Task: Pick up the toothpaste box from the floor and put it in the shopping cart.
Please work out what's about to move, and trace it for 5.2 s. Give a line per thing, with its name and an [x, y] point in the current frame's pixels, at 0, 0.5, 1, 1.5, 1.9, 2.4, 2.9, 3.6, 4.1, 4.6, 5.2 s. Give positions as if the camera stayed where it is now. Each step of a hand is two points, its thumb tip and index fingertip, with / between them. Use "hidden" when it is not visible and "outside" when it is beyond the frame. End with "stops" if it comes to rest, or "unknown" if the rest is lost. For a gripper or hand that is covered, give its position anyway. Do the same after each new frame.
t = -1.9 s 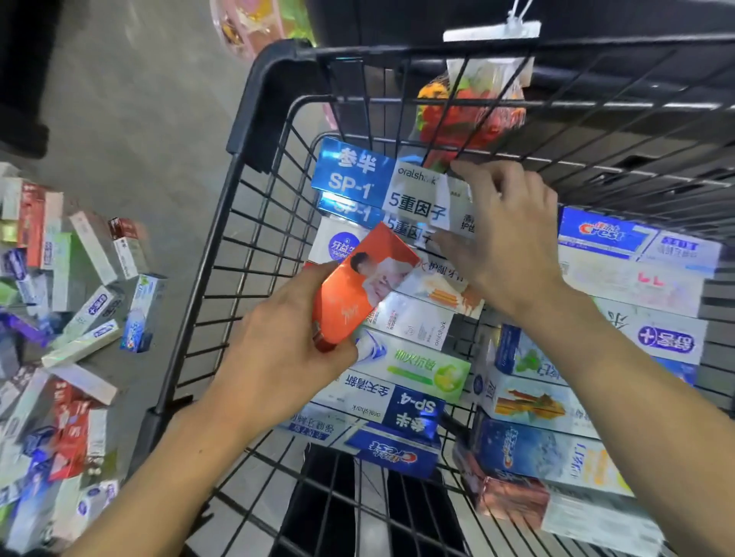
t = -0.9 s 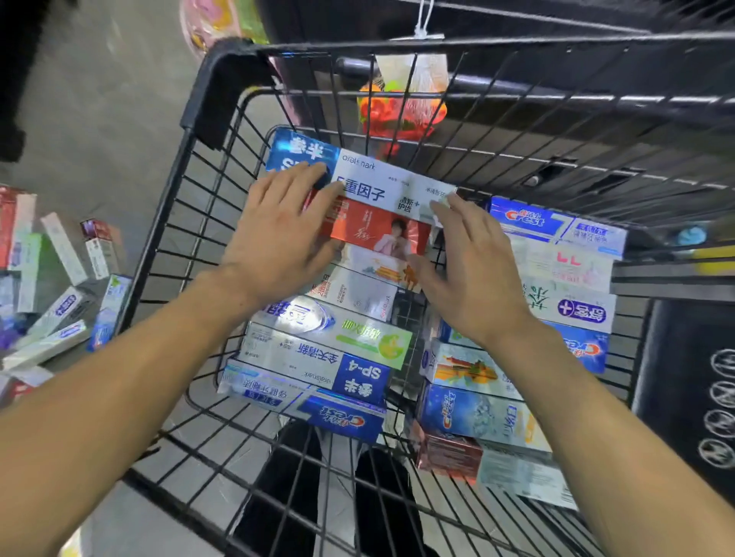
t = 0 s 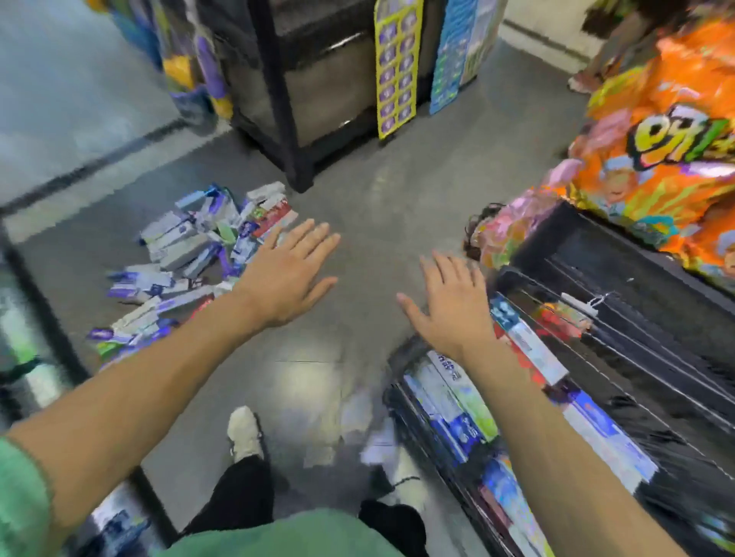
white toothpaste box with blue circle and orange print: hidden hidden [140, 393] [140, 393] [140, 393] [140, 393] [141, 394] [108, 364] outside outside [77, 279]
red Canban toothpaste box: hidden [191, 336] [191, 336] [191, 336] [191, 336] [191, 336] [190, 333] [147, 335] [26, 263] outside [127, 299]
left hand: [333, 279]/[328, 244] outside [9, 335]/outside [143, 371]/[129, 367] [157, 373]/[143, 367] [157, 375]/[147, 371] [165, 383]/[148, 384] [101, 341]/[85, 350] outside outside [106, 205]/[124, 200]
right hand: [399, 292]/[422, 266] [86, 246]/[131, 224] [72, 294]/[83, 270] [162, 348]/[166, 331] [174, 355]/[170, 338] [179, 355]/[172, 337] [185, 350]/[178, 334] [124, 338]/[131, 327] outside outside [85, 256]/[112, 224]

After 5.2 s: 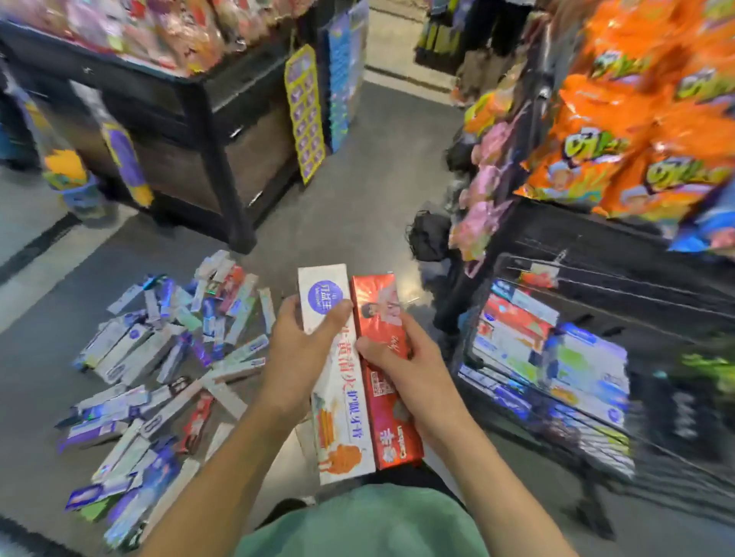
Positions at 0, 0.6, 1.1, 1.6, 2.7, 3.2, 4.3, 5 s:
white toothpaste box with blue circle and orange print: [336, 373] [614, 360] [583, 345] [515, 335] [517, 330] [517, 330] [517, 330] hidden
red Canban toothpaste box: [387, 370] [619, 384] [651, 391] [611, 403] [526, 368] [492, 354] hidden hidden
left hand: [347, 302]/[328, 297] [641, 321]/[613, 313] [617, 345]/[584, 316] [529, 362]/[544, 339] [511, 309]/[510, 291] [493, 299]/[489, 275] [356, 326]/[336, 313] [145, 512]/[121, 521]
right hand: [362, 346]/[365, 315] [631, 353]/[641, 333] [662, 356]/[667, 352] [603, 378]/[611, 369] [536, 365]/[537, 343] [497, 350]/[499, 330] [380, 318]/[376, 302] [189, 454]/[174, 435]

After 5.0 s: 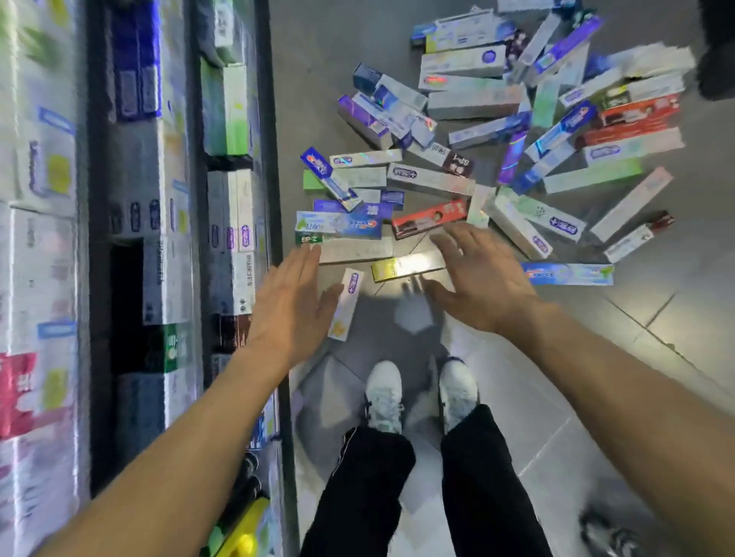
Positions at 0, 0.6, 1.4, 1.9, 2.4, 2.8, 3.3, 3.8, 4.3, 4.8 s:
white toothpaste box with purple logo and orange fruit: [345, 304] [347, 301] [356, 266] hidden hidden hidden hidden hidden hidden outside
gold and white SP-3 toothpaste box: [410, 265] [409, 264] [433, 242] hidden hidden hidden hidden hidden hidden hidden
left hand: [335, 281]/[312, 250] [360, 303]/[341, 297] [373, 227]/[345, 232] unknown
right hand: [426, 282]/[437, 236] [402, 280]/[404, 255] [396, 227]/[417, 216] unknown

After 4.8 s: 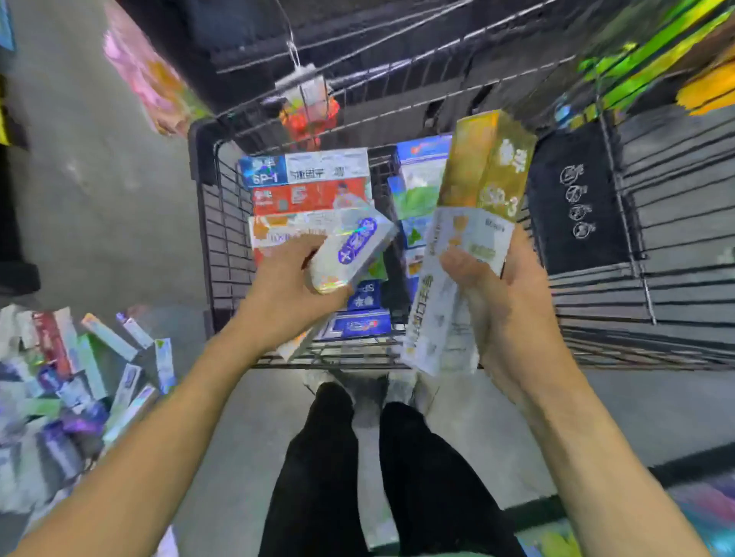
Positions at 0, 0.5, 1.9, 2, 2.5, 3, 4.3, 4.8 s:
white toothpaste box with purple logo and orange fruit: [327, 276] [324, 294] [323, 287] [323, 287] [323, 287] [323, 287] hidden hidden
gold and white SP-3 toothpaste box: [469, 243] [437, 258] [321, 323] [321, 323] [318, 321] [291, 328] hidden hidden
left hand: [351, 291]/[342, 255] [329, 313]/[337, 269] [239, 252]/[200, 214] [240, 251]/[201, 213] [243, 251]/[207, 216] [195, 251]/[171, 239] outside outside
right hand: [444, 253]/[456, 220] [430, 259]/[423, 237] [333, 341]/[315, 302] [329, 339]/[312, 299] [328, 320]/[316, 292] [256, 273]/[261, 235] outside [145, 533]/[129, 525]

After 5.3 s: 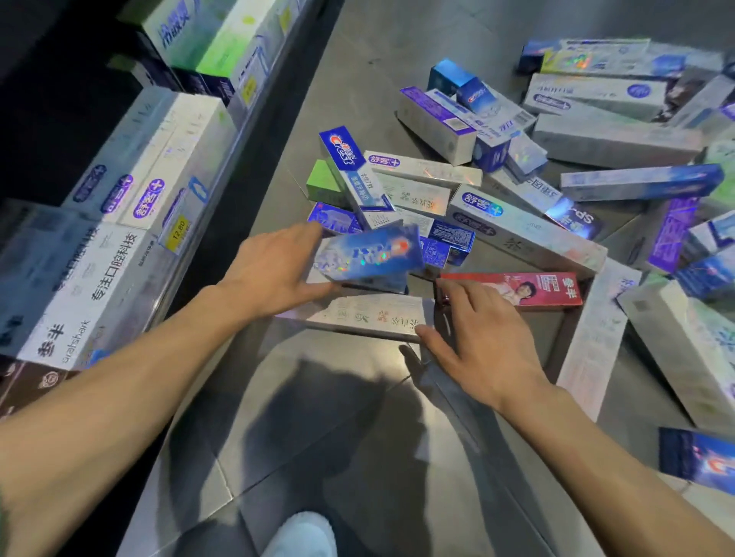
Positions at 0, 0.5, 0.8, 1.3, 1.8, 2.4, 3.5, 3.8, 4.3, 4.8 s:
blue Crest toothpaste box with mint leaves: [339, 257] [252, 242] [231, 282] [246, 279] hidden hidden hidden hidden hidden hidden
pale pink tea toothpaste box: [358, 315] [358, 315] [348, 311] [353, 307] outside hidden hidden hidden hidden hidden
left hand: [340, 283]/[316, 243] [289, 275]/[247, 249] [270, 301]/[224, 283] [279, 283]/[249, 271] unknown
right hand: [424, 325]/[444, 292] [363, 345]/[381, 300] [364, 354]/[380, 308] [359, 326]/[368, 308] unknown

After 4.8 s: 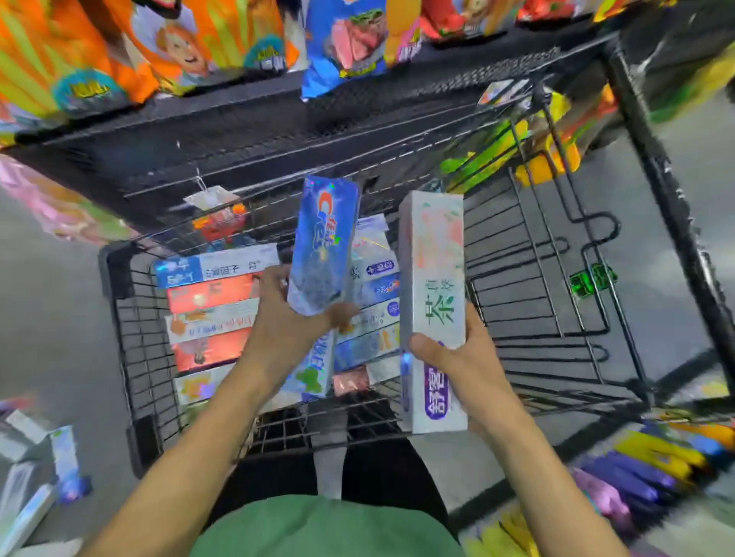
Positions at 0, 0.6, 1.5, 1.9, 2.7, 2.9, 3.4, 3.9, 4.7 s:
blue Crest toothpaste box with mint leaves: [318, 287] [351, 249] [344, 227] [346, 226] [350, 228] [350, 228] [350, 228] [350, 228] hidden
pale pink tea toothpaste box: [434, 311] [425, 243] [418, 265] [407, 274] [356, 250] [355, 248] [352, 247] hidden hidden
left hand: [358, 306]/[306, 275] [357, 268]/[340, 243] [332, 244]/[315, 227] [320, 243]/[303, 225] [310, 245]/[283, 219] [312, 249]/[286, 225] [313, 266]/[288, 242] [142, 376]/[89, 348] outside
right hand: [404, 346]/[423, 305] [410, 281]/[420, 248] [408, 298]/[412, 261] [398, 299]/[404, 266] [369, 264]/[355, 239] [370, 262]/[358, 235] [366, 265]/[361, 237] [263, 314]/[259, 272] outside

